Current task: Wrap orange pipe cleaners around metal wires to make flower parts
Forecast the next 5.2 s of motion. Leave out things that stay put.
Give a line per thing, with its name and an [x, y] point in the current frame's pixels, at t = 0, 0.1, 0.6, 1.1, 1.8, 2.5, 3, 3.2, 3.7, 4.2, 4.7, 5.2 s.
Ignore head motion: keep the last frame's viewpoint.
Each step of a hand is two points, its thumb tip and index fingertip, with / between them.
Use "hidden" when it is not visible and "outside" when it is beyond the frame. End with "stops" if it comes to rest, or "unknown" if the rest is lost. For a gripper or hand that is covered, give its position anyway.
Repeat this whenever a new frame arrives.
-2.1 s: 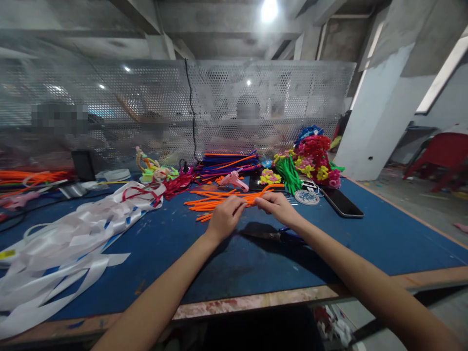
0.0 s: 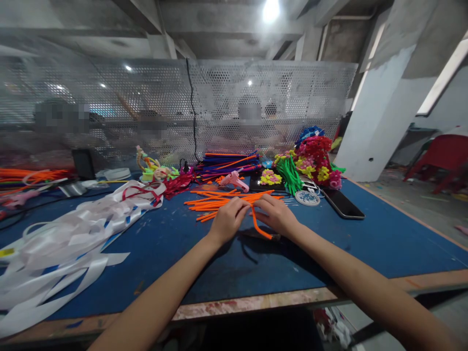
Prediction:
right hand: [252, 212]/[253, 210] [252, 211]/[253, 211] [252, 205]/[259, 200] [256, 210]/[250, 209] [254, 209]/[251, 205] [252, 205]/[259, 207] [254, 207]/[249, 207] [257, 208]/[250, 211] [252, 213]/[249, 209] [251, 207]/[257, 216] [252, 207]/[260, 202] [256, 213]/[249, 212]

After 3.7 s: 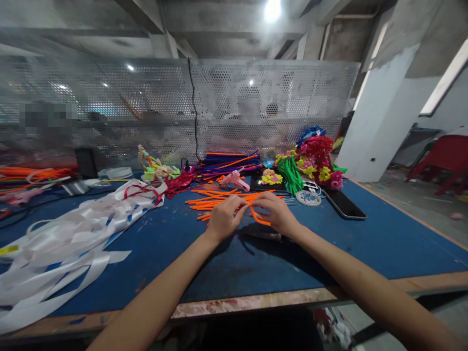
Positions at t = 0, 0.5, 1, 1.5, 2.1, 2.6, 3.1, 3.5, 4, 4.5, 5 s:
right hand: [253, 213]/[249, 208] [252, 206]/[258, 215] [253, 206]/[261, 202] [257, 213]/[250, 211] [252, 209]/[250, 206] [253, 207]/[258, 213] [253, 207]/[258, 204] [257, 212]/[252, 213] [254, 204]/[254, 208] [254, 204]/[257, 202] [259, 208]/[253, 210]

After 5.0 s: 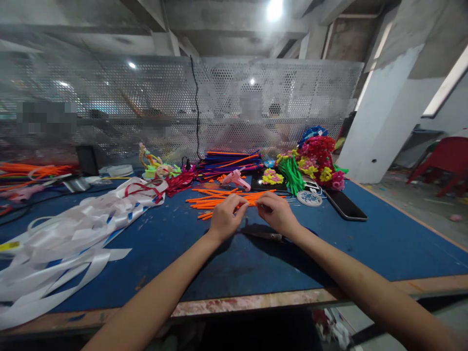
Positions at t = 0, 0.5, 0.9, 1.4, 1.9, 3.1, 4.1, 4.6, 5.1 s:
right hand: [259, 207]/[254, 210] [258, 202]/[254, 202] [256, 200]/[258, 204] [258, 210]/[253, 211] [252, 207]/[253, 211] [253, 210]/[254, 213] [257, 210]/[252, 211] [256, 205]/[251, 205] [256, 199]/[259, 200]

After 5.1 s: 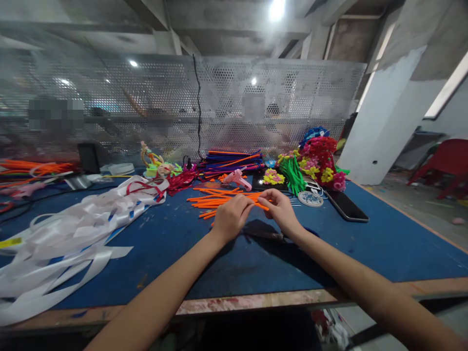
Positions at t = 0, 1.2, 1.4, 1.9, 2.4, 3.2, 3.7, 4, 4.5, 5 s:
right hand: [258, 199]/[260, 200] [261, 209]/[256, 213] [256, 208]/[252, 208] [255, 203]/[259, 208] [258, 205]/[252, 206] [256, 203]/[254, 207] [258, 202]/[258, 197] [257, 204]/[255, 210] [257, 203]/[255, 207] [255, 210]/[257, 209]

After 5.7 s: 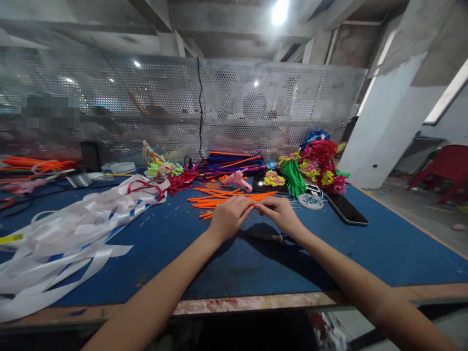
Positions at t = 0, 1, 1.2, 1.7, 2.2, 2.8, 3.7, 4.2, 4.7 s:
orange pipe cleaner on metal wire: [254, 204] [253, 204] [254, 204] [258, 208] [254, 203] [222, 187] [203, 199] [219, 205] [237, 226]
blue-handled scissors: [284, 238] [284, 238] [284, 238] [284, 238] [284, 238] [279, 239] [249, 207] [253, 216] [283, 254]
left hand: [253, 207]/[253, 205] [252, 207]/[254, 208] [252, 207]/[254, 209] [254, 211]/[256, 212] [251, 206]/[253, 206] [233, 185]/[234, 190] [205, 176]/[209, 182] [237, 197]/[241, 205] [261, 229]/[257, 234]
right hand: [255, 205]/[256, 213] [257, 207]/[258, 214] [258, 209]/[259, 212] [257, 207]/[259, 216] [256, 204]/[258, 212] [291, 241]/[286, 238] [238, 209]/[250, 210] [247, 210]/[257, 231] [279, 233]/[285, 276]

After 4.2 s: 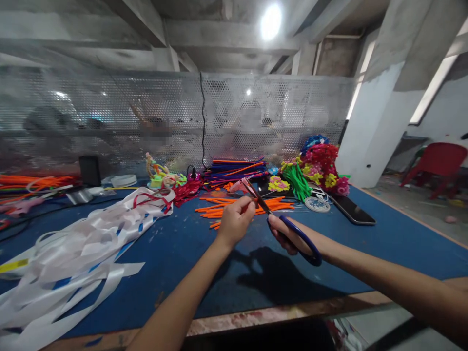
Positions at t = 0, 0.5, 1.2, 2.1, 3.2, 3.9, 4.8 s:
orange pipe cleaner on metal wire: [235, 213] [253, 233] [253, 234] [230, 208] hidden hidden hidden
blue-handled scissors: [276, 221] [306, 258] [307, 259] [321, 223] [310, 229] stops
bunch of orange pipe cleaner stems: [238, 207] [238, 207] [238, 207] [238, 207] [246, 208] [240, 215] [246, 216]
left hand: [253, 203]/[257, 212] [278, 235]/[274, 240] [277, 237]/[273, 240] [249, 199]/[247, 200] [234, 208]/[237, 204] [232, 212]/[232, 213] [238, 217]/[246, 211]
right hand: [266, 216]/[276, 237] [298, 237]/[309, 282] [302, 232]/[308, 283] [307, 223]/[326, 242] [290, 222]/[289, 224] [249, 212]/[247, 208] [253, 208]/[251, 211]

